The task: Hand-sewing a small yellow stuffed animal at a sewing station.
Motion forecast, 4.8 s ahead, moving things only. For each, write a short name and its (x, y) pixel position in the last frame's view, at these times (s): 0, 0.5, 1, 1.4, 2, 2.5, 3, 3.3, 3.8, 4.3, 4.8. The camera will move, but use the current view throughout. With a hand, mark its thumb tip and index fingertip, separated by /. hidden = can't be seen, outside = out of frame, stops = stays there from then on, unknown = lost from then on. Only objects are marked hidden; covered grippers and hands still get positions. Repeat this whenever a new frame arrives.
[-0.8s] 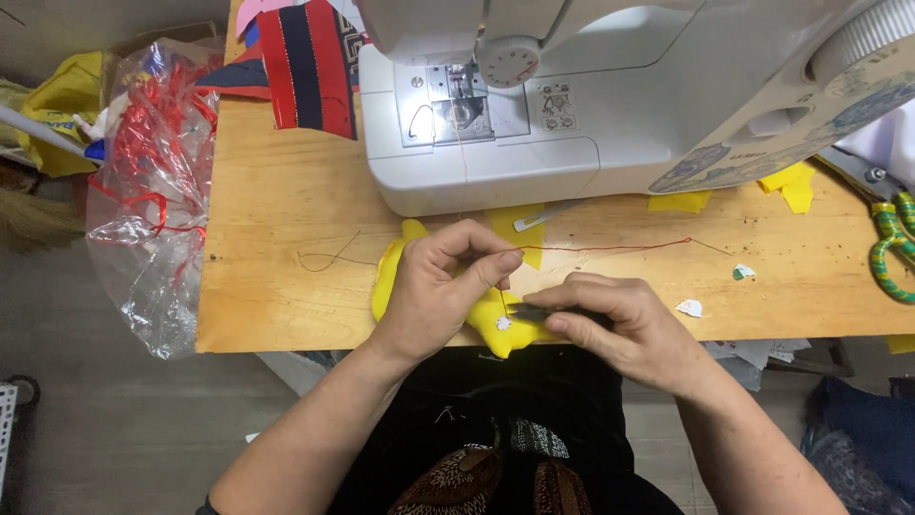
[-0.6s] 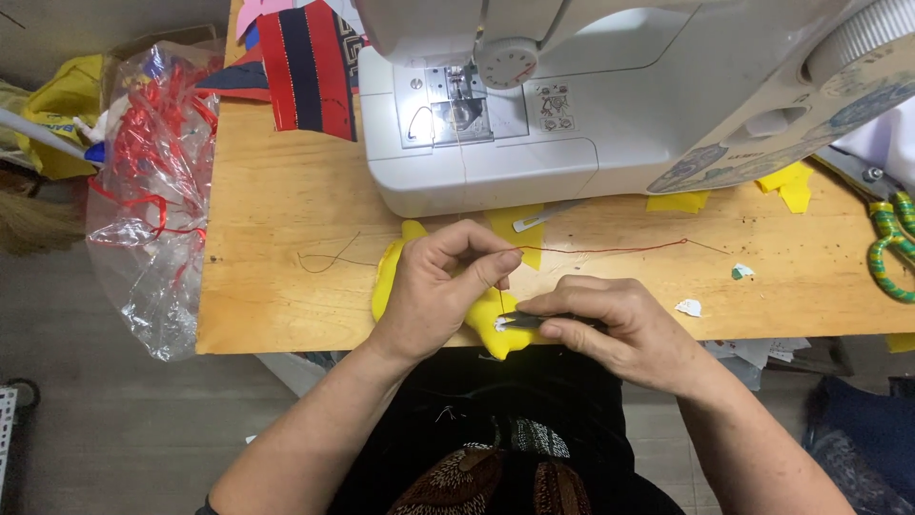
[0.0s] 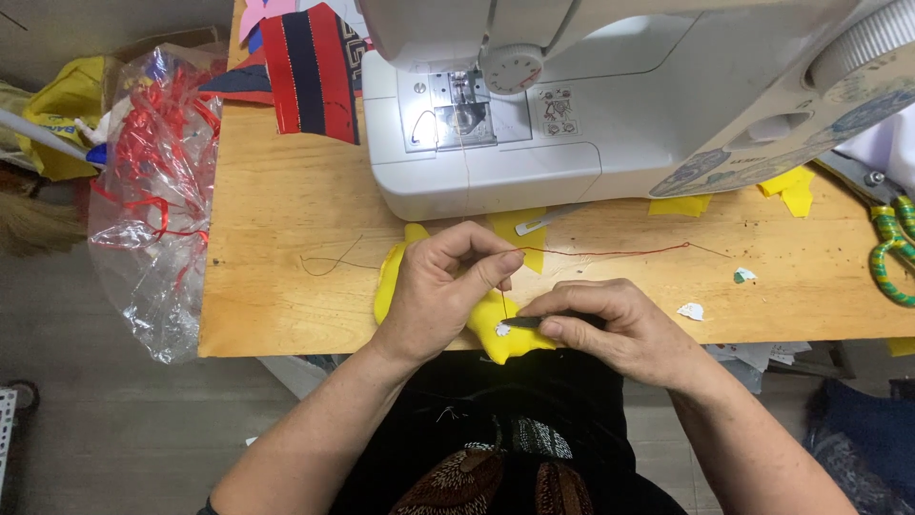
yellow stuffed animal: (470, 312) (470, 312) (470, 312) (470, 312) (470, 312) (470, 312) (470, 312) (429, 290) (487, 359) (469, 370) (469, 384)
metal thread snips: (548, 322) (547, 326) (543, 326) (610, 303) (661, 269) stops
needle with red thread: (600, 253) (603, 256) (606, 255) (601, 249) (620, 286) (683, 255) (724, 329) hidden hidden hidden hidden
left hand: (518, 254)/(518, 260) (522, 257)/(524, 263) (526, 257)/(525, 262) (518, 254)/(515, 257) (578, 280)/(577, 282) (534, 300)/(536, 303) (497, 388)/(537, 296) (435, 317)/(459, 256) (491, 388)/(471, 323) (477, 393)/(455, 344) (482, 395)/(454, 357)
right hand: (542, 325)/(517, 316) (540, 329)/(518, 318) (531, 335)/(511, 321) (604, 314)/(590, 288) (629, 310)/(615, 279) (840, 215)/(849, 209) outside (694, 339)/(699, 334) (517, 322)/(525, 325) (507, 323)/(511, 323) (475, 333)/(484, 338)

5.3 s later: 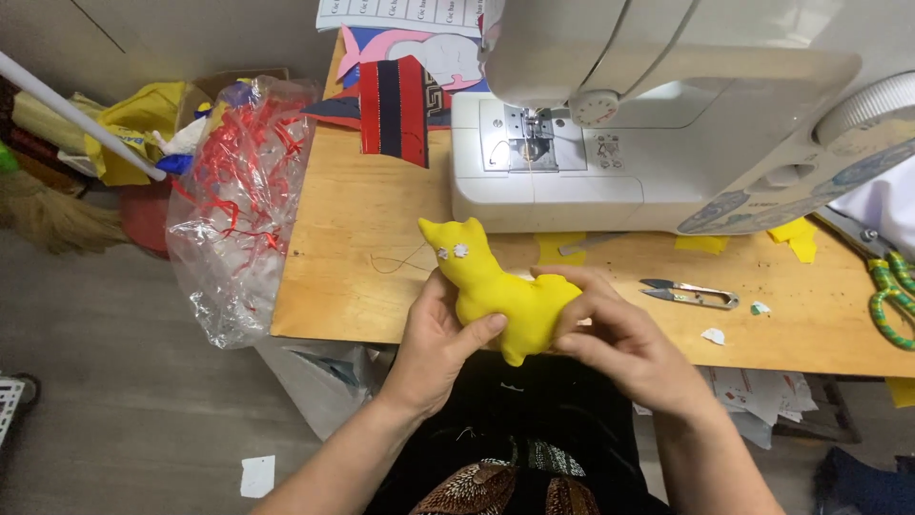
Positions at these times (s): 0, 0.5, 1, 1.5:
yellow stuffed animal: (503, 295) (497, 278) (493, 272) (503, 264)
left hand: (504, 319)/(481, 263) (487, 263)/(478, 247) (507, 297)/(493, 257) (502, 279)/(462, 229)
right hand: (564, 336)/(568, 341) (583, 298)/(584, 300) (550, 292)/(550, 299) (582, 279)/(585, 286)

